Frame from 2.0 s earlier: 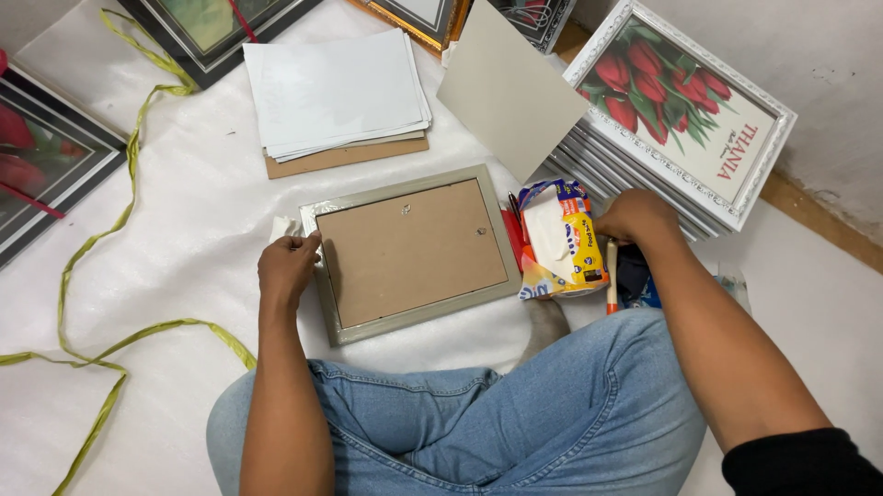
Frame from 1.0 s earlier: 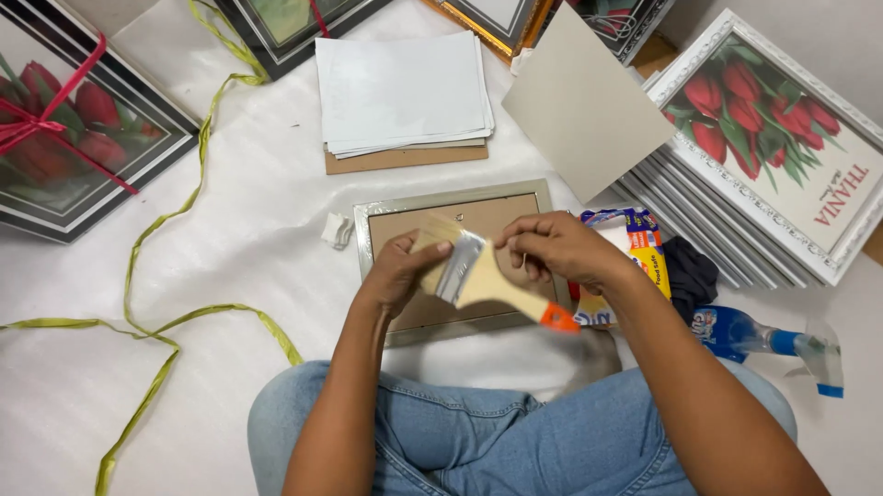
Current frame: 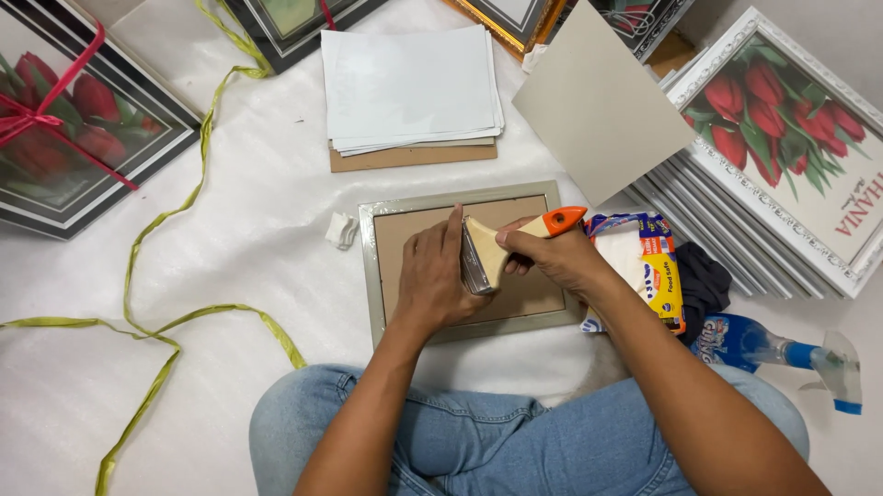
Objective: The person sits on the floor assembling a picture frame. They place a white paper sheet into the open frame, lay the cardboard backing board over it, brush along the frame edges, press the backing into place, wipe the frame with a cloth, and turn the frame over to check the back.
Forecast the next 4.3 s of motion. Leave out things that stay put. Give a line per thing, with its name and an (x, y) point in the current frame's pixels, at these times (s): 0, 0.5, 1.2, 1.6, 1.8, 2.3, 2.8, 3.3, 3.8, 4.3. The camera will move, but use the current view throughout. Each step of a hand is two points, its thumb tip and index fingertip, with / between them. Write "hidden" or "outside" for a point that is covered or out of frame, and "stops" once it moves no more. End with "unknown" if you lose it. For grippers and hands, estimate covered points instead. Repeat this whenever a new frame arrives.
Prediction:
wooden paintbrush with orange tip: (497, 248) (500, 244) (502, 247) (557, 220) (557, 261) (439, 304) (410, 272) (546, 208) (566, 235) (596, 285)
left hand: (492, 292)/(457, 206) (481, 296)/(456, 231) (480, 272)/(448, 221) (409, 219)/(378, 201) (379, 210)/(350, 198) (333, 202)/(315, 202) (327, 199)/(315, 202) (339, 202)/(333, 202) (371, 244)/(357, 245) (362, 273)/(359, 275)
right hand: (506, 241)/(501, 238) (511, 238)/(508, 229) (515, 239)/(511, 225) (557, 228)/(556, 207) (561, 266)/(562, 257) (441, 314)/(437, 296) (412, 267)/(410, 258) (544, 208)/(545, 193) (572, 214)/(572, 222) (563, 256)/(565, 259)

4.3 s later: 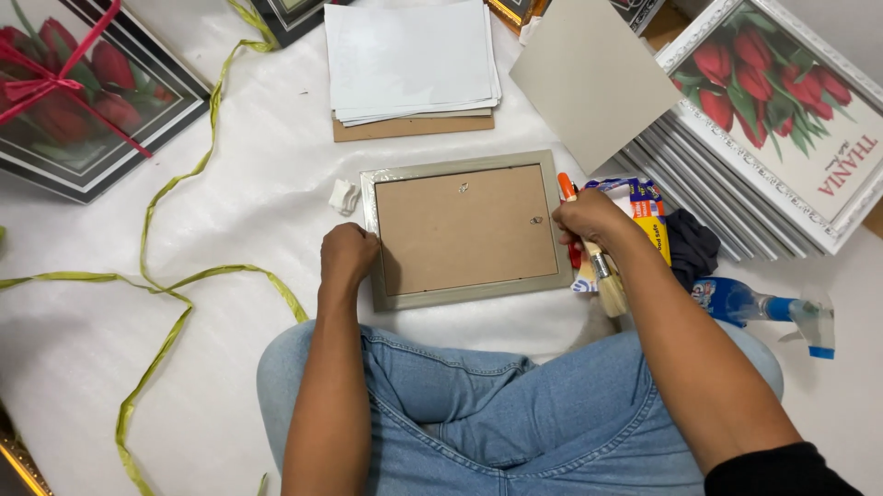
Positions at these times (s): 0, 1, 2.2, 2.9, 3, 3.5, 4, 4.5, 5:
wooden paintbrush with orange tip: (592, 248) (578, 247) (568, 254) (563, 254) (562, 254) (554, 236) (545, 234) (562, 222) (553, 221)
left hand: (368, 240)/(365, 243) (377, 240)/(382, 246) (418, 288)/(398, 219) (419, 286)/(397, 209) (419, 285)/(398, 209) (423, 251)/(393, 201) (435, 221)/(402, 178) (433, 225)/(407, 181) (433, 222)/(407, 184)
right hand: (560, 221)/(563, 225) (550, 217)/(556, 218) (522, 278)/(522, 256) (525, 277)/(526, 257) (524, 277)/(525, 256) (519, 225)/(517, 202) (522, 211)/(514, 171) stops

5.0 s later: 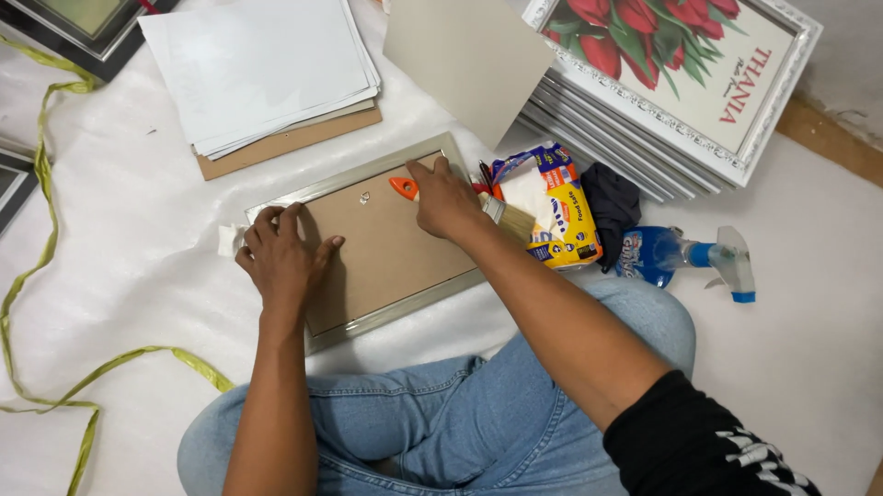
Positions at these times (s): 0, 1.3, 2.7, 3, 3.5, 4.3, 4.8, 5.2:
wooden paintbrush with orange tip: (465, 205) (458, 212) (299, 251) (264, 206) (447, 117) (315, 331) (471, 179) (331, 144)
left hand: (339, 240)/(299, 207) (343, 238)/(298, 206) (261, 271)/(264, 280) (276, 275)/(253, 273) (285, 271)/(257, 269) stops
right hand: (430, 204)/(413, 166) (428, 210)/(410, 167) (278, 255)/(275, 246) (240, 212)/(241, 207) (438, 124)/(434, 113) (326, 308)/(348, 299) (450, 170)/(460, 177) (341, 125)/(352, 134)

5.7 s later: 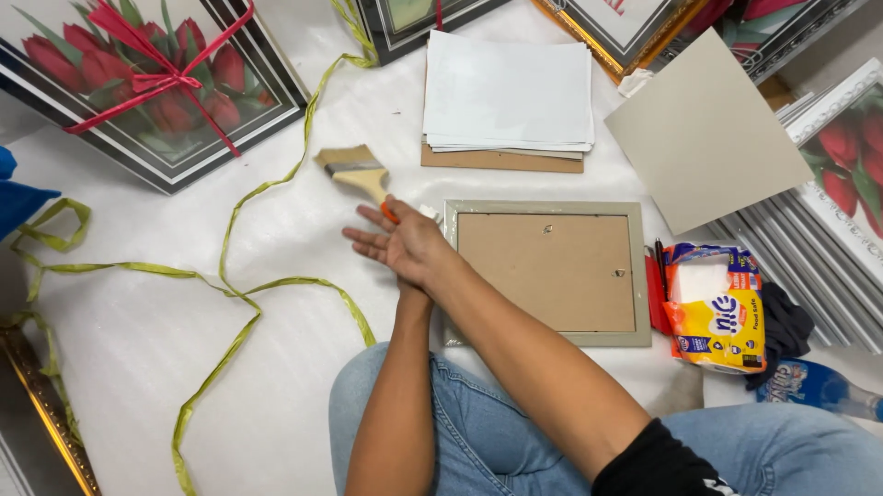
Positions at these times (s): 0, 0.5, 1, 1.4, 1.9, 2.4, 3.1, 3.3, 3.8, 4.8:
wooden paintbrush with orange tip: (363, 179) (358, 198) stops
dark gray cloth: (785, 324) (785, 324) (785, 324) (785, 324) (785, 324) (772, 336) (615, 232) (594, 254) (595, 268) (640, 306)
crumpled white tissue: (428, 214) (428, 214) (428, 214) (427, 221) (445, 223) (440, 205) stops
left hand: (446, 273)/(430, 263) (469, 265)/(436, 252) (447, 238)/(424, 208) (441, 239)/(417, 216) (448, 236)/(437, 226) (437, 222)/(396, 207) (676, 310)/(610, 219) (604, 250)/(599, 266) (584, 239)/(586, 244) (464, 262)/(443, 262)
right hand: (391, 199)/(375, 211) (598, 250)/(589, 238) (642, 262)/(633, 250) (614, 269)/(604, 255) (704, 247)/(699, 249) (793, 331)/(790, 325) (666, 243)/(665, 231) (643, 255)/(634, 244) (626, 269)/(616, 250) (647, 277)/(666, 263)

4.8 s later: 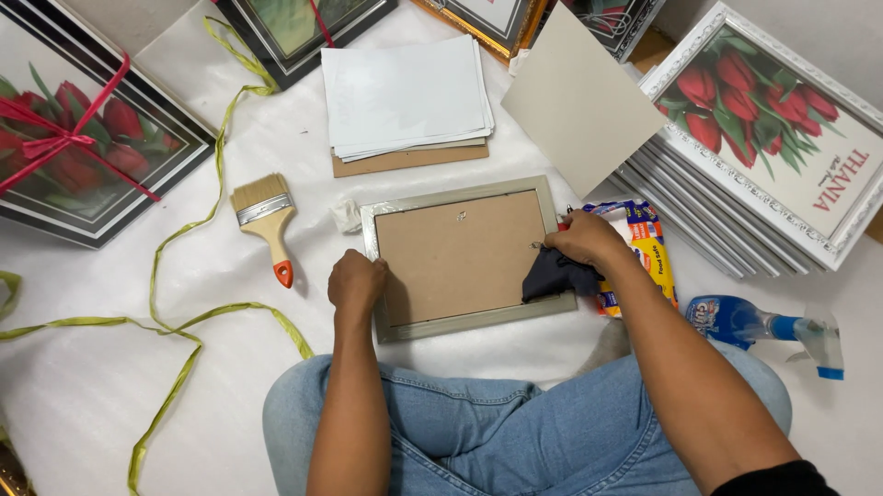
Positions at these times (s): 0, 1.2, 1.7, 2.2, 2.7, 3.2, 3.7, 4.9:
silver picture frame with brown backing: (468, 258) (498, 236) (506, 254) (487, 239) (466, 236) (451, 247) (376, 220) (395, 223)
dark gray cloth: (556, 273) (631, 225) (660, 254) (611, 255) (542, 267) (453, 152) (401, 151) (417, 297)
left hand: (379, 265)/(363, 269) (398, 249)/(393, 259) (421, 251)/(419, 260) (427, 215)/(415, 219) (524, 298)/(470, 167) (491, 296)/(432, 169) (395, 290)/(359, 155) (395, 274)/(368, 157)
right hand: (543, 245)/(566, 229) (651, 178)/(640, 193) (685, 210)/(612, 195) (628, 210)/(566, 172) (543, 231)/(525, 182) (456, 175)/(437, 144) (403, 121)/(404, 129) (413, 296)/(415, 270)

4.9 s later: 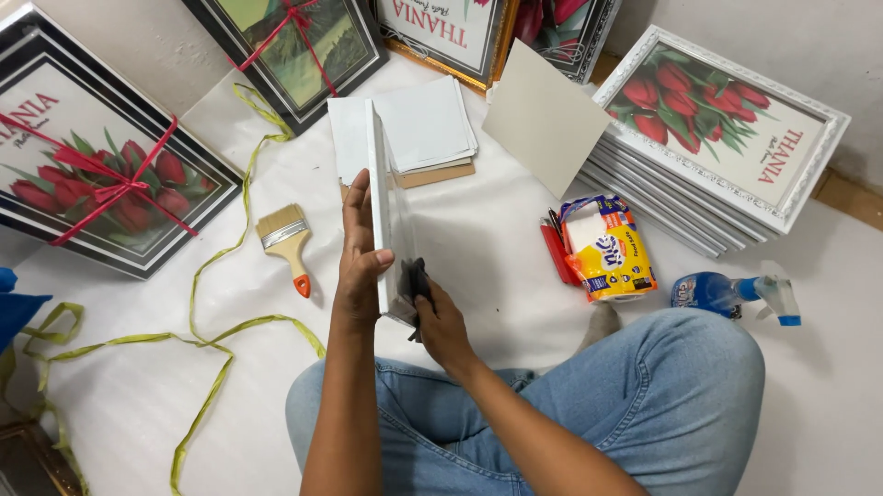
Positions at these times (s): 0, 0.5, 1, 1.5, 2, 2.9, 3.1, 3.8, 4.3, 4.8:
silver picture frame with brown backing: (390, 220) (374, 218) (381, 208) (405, 207) (389, 213) (376, 207) (375, 213) (377, 213) (377, 213) (375, 203)
dark gray cloth: (417, 287) (393, 239) (397, 183) (423, 209) (415, 221) (390, 271) (371, 218) (411, 247) (398, 232) (397, 188)
left hand: (393, 259)/(367, 175) (371, 263)/(353, 184) (387, 258)/(365, 176) (418, 259)/(393, 171) (391, 266)/(367, 181) (385, 261)/(369, 173) (378, 256)/(359, 184) (374, 264)/(357, 182) (384, 260)/(366, 176) (378, 252)/(361, 170)
right hand: (415, 291)/(417, 273) (403, 259)/(391, 220) (396, 213)/(394, 166) (418, 217)/(420, 194) (421, 215)/(413, 193) (393, 305)/(390, 250) (385, 244)/(372, 198) (421, 251)/(421, 232) (405, 239)/(397, 196) (391, 202)/(389, 163)

